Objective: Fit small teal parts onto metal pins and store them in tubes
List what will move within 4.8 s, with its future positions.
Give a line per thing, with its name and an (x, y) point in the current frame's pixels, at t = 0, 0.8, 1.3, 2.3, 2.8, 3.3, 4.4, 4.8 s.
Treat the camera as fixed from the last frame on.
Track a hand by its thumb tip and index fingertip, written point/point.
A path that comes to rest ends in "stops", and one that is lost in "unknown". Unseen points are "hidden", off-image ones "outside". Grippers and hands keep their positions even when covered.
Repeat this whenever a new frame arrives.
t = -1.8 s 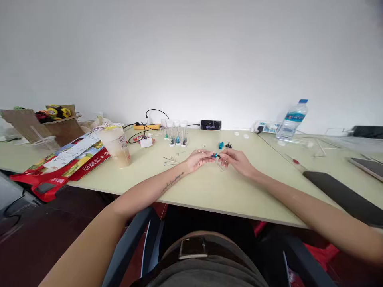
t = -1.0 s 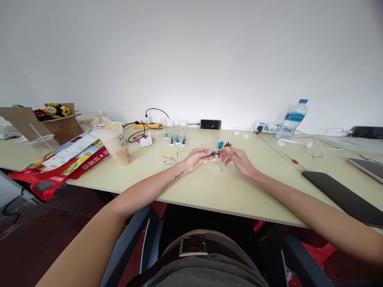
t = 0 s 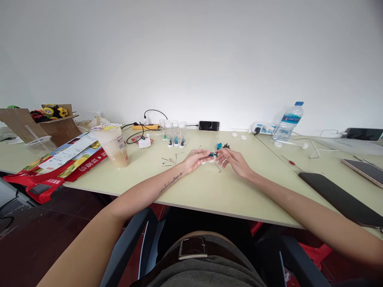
left hand: (198, 161)/(201, 157) (209, 166)/(214, 155) (207, 160)/(209, 153) (214, 155)/(217, 153) (213, 155)/(216, 154) (213, 154)/(217, 153) (212, 154)/(213, 156) (204, 167)/(207, 157)

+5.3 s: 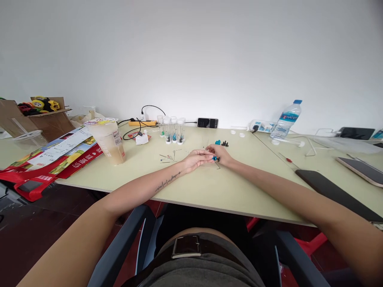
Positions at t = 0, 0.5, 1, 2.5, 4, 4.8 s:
teal and black part on a metal pin: (215, 159) (215, 156) (215, 152) (209, 153) stops
left hand: (204, 159)/(206, 155) (212, 156)/(211, 155) (214, 152)/(214, 153) (207, 153)/(206, 152) stops
right hand: (210, 156)/(206, 151) (226, 138)/(219, 134) (220, 126)/(212, 123) (211, 155)/(209, 155) (213, 155)/(211, 155) (214, 155)/(213, 153)

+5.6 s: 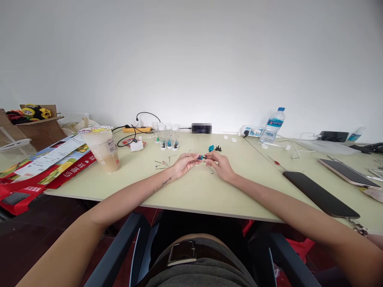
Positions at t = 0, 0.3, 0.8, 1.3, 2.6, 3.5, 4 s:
right hand: (207, 160)/(206, 158) (210, 156)/(205, 153) (201, 157)/(198, 151) unknown

